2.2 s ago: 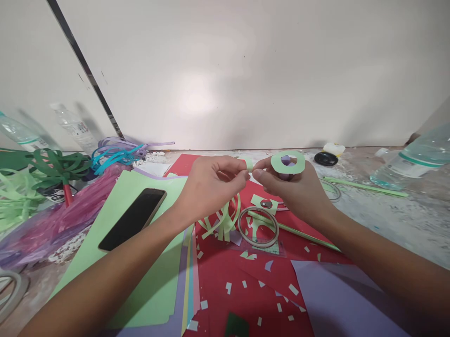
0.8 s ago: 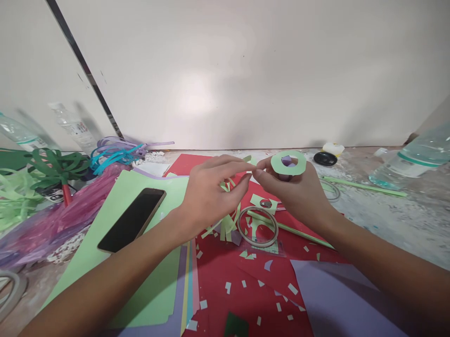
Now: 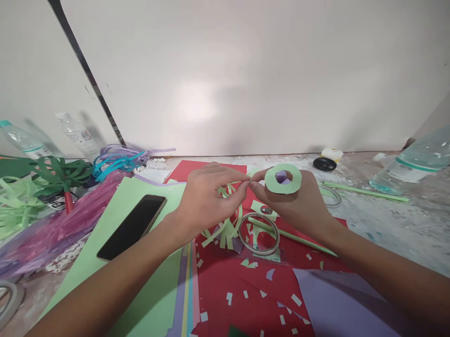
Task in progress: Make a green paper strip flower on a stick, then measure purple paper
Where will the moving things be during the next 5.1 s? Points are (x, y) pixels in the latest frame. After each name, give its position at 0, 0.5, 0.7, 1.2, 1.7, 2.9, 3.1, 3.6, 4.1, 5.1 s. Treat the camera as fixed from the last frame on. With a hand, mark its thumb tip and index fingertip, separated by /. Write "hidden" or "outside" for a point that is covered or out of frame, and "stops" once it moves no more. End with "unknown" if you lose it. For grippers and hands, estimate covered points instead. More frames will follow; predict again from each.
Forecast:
purple paper stick with green ring top: (283, 179) (281, 179) (282, 179) (284, 175) (279, 176) (245, 195) (246, 192) stops
light green paper strip: (238, 210) (238, 209) (238, 209) (238, 206) (236, 202) stops
left hand: (244, 183)/(254, 184) (246, 185)/(252, 188) (246, 184)/(252, 187) (245, 180)/(250, 184) (247, 178)/(248, 186) (239, 168)/(238, 176) (238, 168)/(237, 176) (241, 169)/(241, 175) (241, 169)/(240, 177) (243, 175)/(240, 177)
right hand: (251, 185)/(256, 192) (253, 187)/(256, 194) (252, 189)/(256, 193) (252, 185)/(254, 190) (250, 186)/(254, 189) (242, 182)/(246, 201) (244, 180)/(245, 200) stops

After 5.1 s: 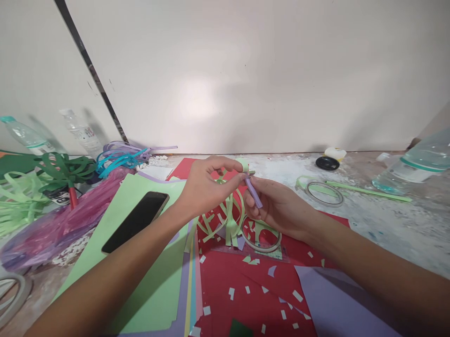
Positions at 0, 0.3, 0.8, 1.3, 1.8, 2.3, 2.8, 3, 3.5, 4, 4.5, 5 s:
purple paper stick with green ring top: (252, 191) (253, 192) (252, 192) (219, 178) (198, 185) (223, 192) (226, 194) (231, 197) (202, 195) (193, 192) (197, 200) (205, 210)
light green paper strip: (240, 198) (241, 197) (240, 198) (218, 155) (209, 157) (220, 151) (217, 157) (218, 162) (212, 155) (212, 156) (215, 160) (218, 170)
light green paper strip: hidden hidden hidden (235, 203) (210, 207) (231, 159) (225, 157) (225, 159) (234, 163) (236, 162) (228, 183) (228, 200)
left hand: (247, 173)/(244, 175) (247, 173)/(243, 175) (248, 173)/(246, 175) (222, 165)/(221, 166) (209, 171)/(210, 174) (229, 176)/(228, 178) (223, 179)/(228, 180) (226, 184)/(228, 186) (211, 180)/(209, 182) (211, 178)/(210, 177) (219, 182)/(218, 186) (230, 191)/(225, 196)
right hand: (249, 178)/(250, 195) (249, 178)/(251, 197) (250, 178)/(250, 197) (243, 196)/(237, 198) (226, 200)/(232, 207) (226, 181)/(227, 181) (223, 180)/(228, 185) (224, 184)/(229, 189) (240, 171)/(244, 188) (248, 168)/(253, 191) (241, 186)/(245, 199) (229, 194)/(230, 205)

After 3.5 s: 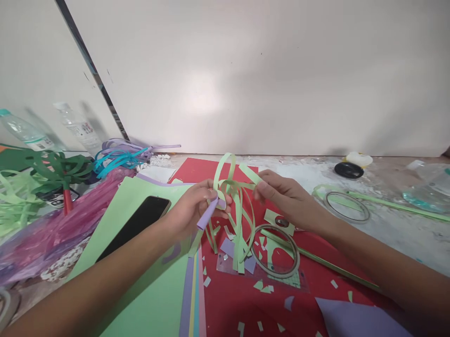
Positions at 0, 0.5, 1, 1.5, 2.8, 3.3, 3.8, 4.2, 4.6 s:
purple paper stick with green ring top: (210, 211) (199, 208) (203, 218) (213, 232) (216, 216) (216, 217) (215, 218) (213, 222) (204, 215)
light green paper strip: (222, 162) (222, 165) (226, 169) (229, 182) (229, 195) (230, 196) (229, 196) (235, 190) (231, 175)
light green paper strip: (248, 172) (252, 173) (241, 198) (241, 220) (237, 229) (236, 232) (236, 233) (237, 231) (261, 196)
left hand: (220, 193)/(218, 194) (220, 191)/(219, 189) (231, 197)/(229, 201) (245, 210)/(237, 214) (240, 213)/(243, 218) (240, 215)/(244, 219) (241, 217)/(245, 219) (239, 213)/(238, 221) (215, 201)/(219, 196)
right hand: (256, 183)/(259, 203) (267, 182)/(271, 209) (256, 202)/(260, 218) (242, 213)/(243, 225) (251, 218)/(246, 228) (250, 220)/(245, 229) (249, 223)/(245, 230) (252, 221)/(246, 230) (273, 181)/(269, 195)

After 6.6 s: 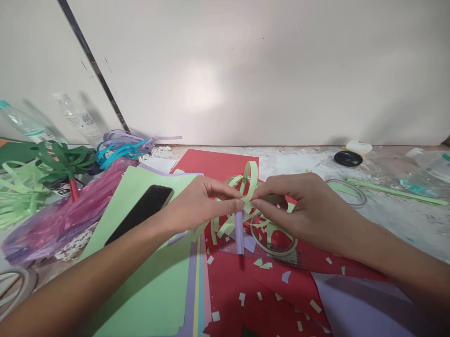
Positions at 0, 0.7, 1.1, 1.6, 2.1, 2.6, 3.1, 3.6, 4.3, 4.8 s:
purple paper stick with green ring top: (239, 227) (215, 212) (198, 175) (208, 194) (223, 200) (219, 204) (220, 211) (222, 231) stops
light green paper strip: (252, 168) (241, 159) (212, 147) (223, 158) (226, 157) (224, 159) (214, 164) (217, 171) (215, 176) (216, 178)
light green paper strip: (249, 195) (251, 180) (230, 151) (240, 167) (243, 166) (241, 166) (232, 166) (234, 175) (233, 180) (234, 182)
light green paper strip: hidden hidden hidden (242, 212) (241, 214) (248, 202) (249, 194) (247, 195) (246, 197) (247, 202)
left hand: (245, 207)/(251, 206) (229, 188)/(222, 192) (205, 166)/(205, 166) (224, 179)/(217, 174) (230, 185)/(222, 175) (231, 190)/(225, 190) (235, 194)/(240, 196) (247, 194)/(240, 204) (247, 198)/(249, 197) (245, 200)/(249, 202)
right hand: (259, 204)/(254, 214) (270, 172)/(260, 164) (264, 184)/(261, 179) (254, 182)/(255, 169) (253, 223)/(249, 220) (257, 200)/(260, 210) (254, 195)/(253, 205) (251, 198)/(249, 206) (251, 199)/(249, 208) (252, 203)/(249, 212)

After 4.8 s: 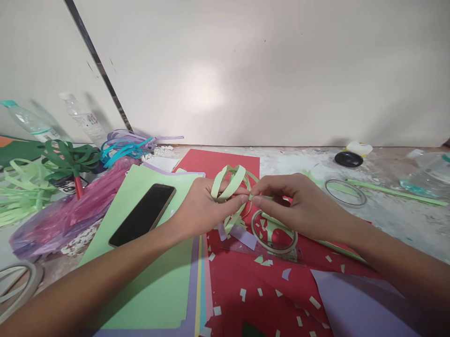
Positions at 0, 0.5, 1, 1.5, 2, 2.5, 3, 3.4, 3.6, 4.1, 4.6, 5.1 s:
purple paper stick with green ring top: (221, 228) (220, 229) (219, 229) (219, 230) (218, 230) (220, 229) (220, 230) (220, 230) (219, 228) (218, 227) (216, 228) (212, 217)
light green paper strip: (249, 198) (249, 199) (248, 200) (247, 201) (247, 201) (246, 199) (243, 201) (241, 199) (241, 198) (245, 191) (246, 190) (248, 188)
left hand: (247, 198)/(250, 200) (247, 196)/(227, 213) (246, 196)/(218, 209) (246, 196)/(218, 210) (246, 195)/(222, 211) (245, 195)/(226, 210) (243, 197)/(244, 201) (241, 194)/(245, 200) (241, 191)/(238, 201) (249, 196)/(237, 205) (248, 198)/(239, 204) (234, 182)/(231, 189)
right hand: (253, 201)/(251, 209) (252, 199)/(252, 209) (250, 200)/(251, 211) (249, 199)/(250, 211) (250, 200)/(249, 211) (250, 198)/(250, 211) (256, 202)/(248, 207) (253, 201)/(247, 206) (254, 197)/(248, 202) (255, 191)/(251, 200) (256, 190)/(253, 197) (257, 188)/(253, 196)

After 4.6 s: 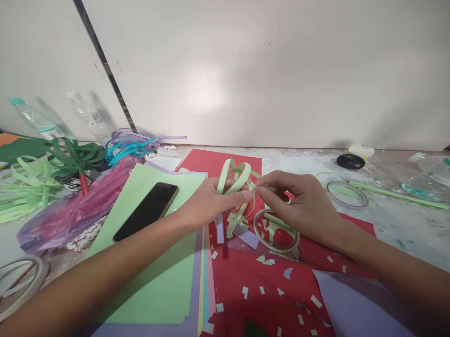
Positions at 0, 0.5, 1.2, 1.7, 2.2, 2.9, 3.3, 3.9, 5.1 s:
purple paper stick with green ring top: (220, 226) (217, 215) (226, 223) (243, 213) (243, 217) (243, 226) (243, 226) (233, 211) (214, 180)
light green paper strip: (225, 168) (223, 167) (232, 170) (243, 165) (237, 165) (241, 170) (241, 170) (234, 164) (227, 149)
light green paper strip: (242, 176) (239, 171) (244, 186) (256, 179) (256, 169) (259, 179) (258, 178) (250, 170) (240, 160)
light green paper strip: (252, 189) (253, 187) (257, 177) (266, 166) (258, 193) (255, 204) (255, 204) (257, 187) (238, 170)
light green paper strip: hidden hidden hidden hidden hidden hidden hidden (246, 209) (232, 195)
left hand: (253, 198)/(243, 203) (238, 181)/(235, 189) (258, 208)/(248, 204) (249, 193)/(246, 201) (253, 195)/(249, 202) (253, 205)/(251, 203) (254, 207)/(252, 204) (246, 189)/(241, 201) (224, 169)/(225, 175)
right hand: (260, 189)/(256, 197) (261, 188)/(257, 195) (260, 180)/(266, 188) (271, 167)/(276, 177) (258, 194)/(255, 203) (258, 202)/(257, 214) (256, 204)/(260, 216) (263, 189)/(260, 185) (242, 192)/(244, 198)

